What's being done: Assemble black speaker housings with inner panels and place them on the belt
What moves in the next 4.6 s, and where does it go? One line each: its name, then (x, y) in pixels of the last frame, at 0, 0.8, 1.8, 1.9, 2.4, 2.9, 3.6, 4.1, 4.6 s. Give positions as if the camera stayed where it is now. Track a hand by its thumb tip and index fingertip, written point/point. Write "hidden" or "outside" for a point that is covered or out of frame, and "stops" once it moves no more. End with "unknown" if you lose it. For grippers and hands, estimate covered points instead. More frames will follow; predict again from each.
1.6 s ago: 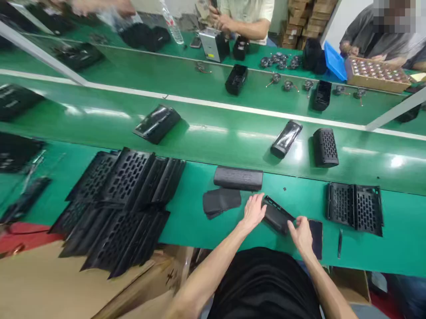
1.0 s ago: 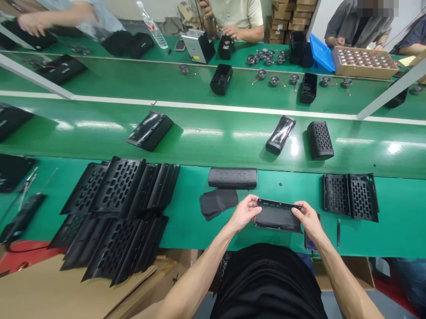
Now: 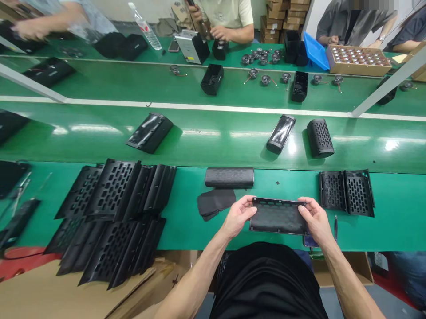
black perforated grille panel with mesh lining: (278, 216) (281, 217) (282, 217) (282, 216) (280, 209) (277, 208) (271, 214) (250, 187) (240, 182)
black speaker housing: (281, 134) (281, 134) (281, 134) (281, 134) (281, 134) (281, 134) (281, 134) (295, 132) (286, 126)
left hand: (258, 208)/(258, 200) (257, 218)/(259, 199) (257, 223)/(260, 198) (257, 221)/(260, 197) (257, 209)/(258, 195) (256, 209)/(258, 194) (262, 193)/(283, 213) (236, 177)/(260, 177) (224, 171)/(251, 167)
right hand: (298, 205)/(298, 201) (303, 204)/(301, 200) (308, 205)/(304, 199) (308, 204)/(304, 198) (303, 197)/(298, 195) (299, 196)/(298, 194) (285, 189)/(284, 194) (294, 133)/(300, 137) (285, 125)/(286, 127)

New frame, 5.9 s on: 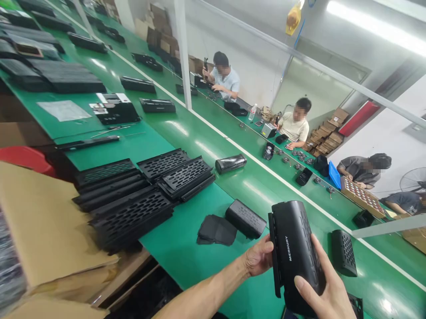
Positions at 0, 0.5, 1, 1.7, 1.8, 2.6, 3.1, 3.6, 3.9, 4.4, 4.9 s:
black perforated grille panel with mesh lining: (274, 254) hidden hidden hidden hidden hidden hidden hidden hidden (290, 279) (290, 286)
black speaker housing: (298, 253) (291, 250) (301, 235) (325, 254) (326, 254) (305, 254) (317, 264) (315, 269) (310, 270) (287, 286) (289, 289)
left hand: (273, 247)/(289, 235) (277, 239)/(289, 231) (288, 235)/(293, 218) (290, 240)/(306, 198) (289, 240)/(302, 200) (294, 268)/(292, 224) (280, 260)/(282, 221) (278, 263)/(279, 229) (275, 260)/(276, 233) (266, 260)/(263, 251) (261, 271)/(260, 252)
right hand: (299, 273)/(312, 236) (294, 267)/(307, 232) (297, 269)/(337, 249) (327, 279)/(343, 255) (331, 280)/(346, 255) (298, 279)/(310, 241) (316, 292)/(329, 266) (313, 298)/(324, 274) (310, 300)/(320, 277) (300, 296)/(292, 291) (298, 308)/(294, 300)

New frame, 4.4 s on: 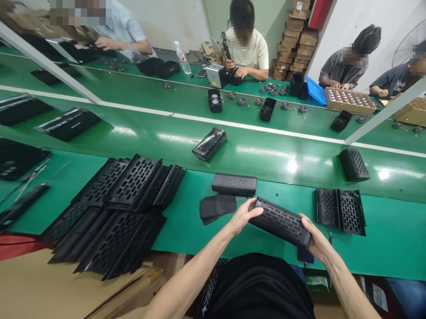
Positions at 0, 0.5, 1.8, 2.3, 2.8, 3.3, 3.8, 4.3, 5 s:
black perforated grille panel with mesh lining: (281, 217) (286, 215) (295, 149) (310, 153) stops
black speaker housing: (280, 223) (285, 218) (294, 151) (309, 154) stops
black perforated grille panel: (328, 207) (328, 207) (328, 207) (328, 207) (325, 208) (269, 217) (268, 220) (273, 221) (275, 223)
black mesh fabric sheet: (218, 206) (218, 206) (218, 206) (219, 203) (239, 209) (262, 215) (265, 222) (270, 226) (276, 221)
left hand: (262, 208)/(261, 200) (262, 216)/(260, 201) (226, 210)/(227, 213) (225, 207)/(226, 211) unknown
right hand: (302, 216)/(298, 213) (303, 224)/(301, 219) (303, 163)/(303, 167) (325, 221)/(326, 226) (333, 221)/(334, 223) (284, 215)/(283, 217) (276, 218)/(280, 216) (283, 215)/(285, 210) (290, 219)/(291, 213)

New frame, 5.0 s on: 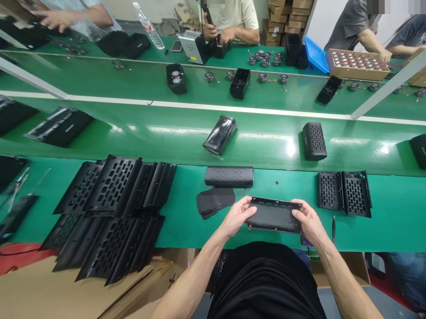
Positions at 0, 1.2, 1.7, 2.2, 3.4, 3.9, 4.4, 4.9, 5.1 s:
left hand: (259, 208)/(255, 203) (257, 217)/(258, 207) (256, 221)/(258, 207) (258, 225)/(259, 205) (258, 219)/(259, 203) (255, 215)/(258, 202) stops
right hand: (291, 210)/(292, 202) (301, 204)/(298, 201) (302, 204)/(300, 199) (303, 204)/(300, 197) (299, 201)/(297, 195) (298, 199)/(296, 195) (299, 197)/(297, 194) (299, 195)/(296, 193) (298, 194)/(294, 192)

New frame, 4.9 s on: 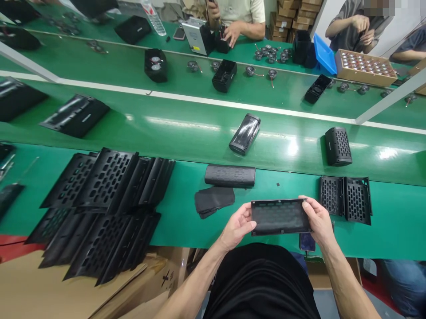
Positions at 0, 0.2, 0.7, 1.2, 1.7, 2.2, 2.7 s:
left hand: (257, 222)/(259, 205) (256, 219)/(259, 205) (255, 219)/(257, 205) (254, 217)/(257, 203) (252, 216)/(256, 203) (252, 217)/(256, 204) (245, 203)/(252, 205)

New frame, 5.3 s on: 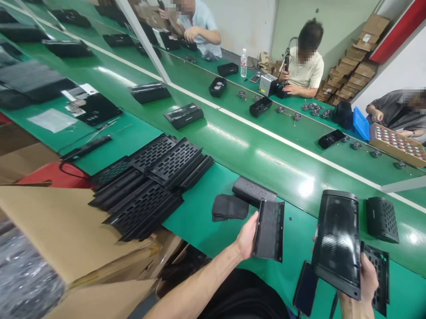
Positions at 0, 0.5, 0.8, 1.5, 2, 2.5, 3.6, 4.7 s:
black perforated grille panel: (270, 230) (284, 227) (282, 230) hidden hidden hidden hidden (280, 269)
black mesh fabric sheet: (268, 230) (284, 227) hidden hidden hidden hidden hidden hidden
black speaker housing: (338, 241) (316, 249) (306, 237) (298, 233) (306, 212) (333, 226) (312, 255) (285, 279)
left hand: (260, 210)/(278, 220) (274, 211)/(289, 214) (279, 215)/(295, 207) (283, 218)/(300, 204) (285, 206)/(295, 182) (287, 212)/(300, 145) (291, 254)/(296, 208) (266, 242)/(263, 244)
right hand: (359, 251)/(340, 231) (316, 248)/(335, 215) (307, 237)/(323, 202) (301, 234)/(315, 198) (304, 248)/(357, 225) (337, 259)/(379, 242) (314, 269)/(327, 232) (300, 270)/(297, 263)

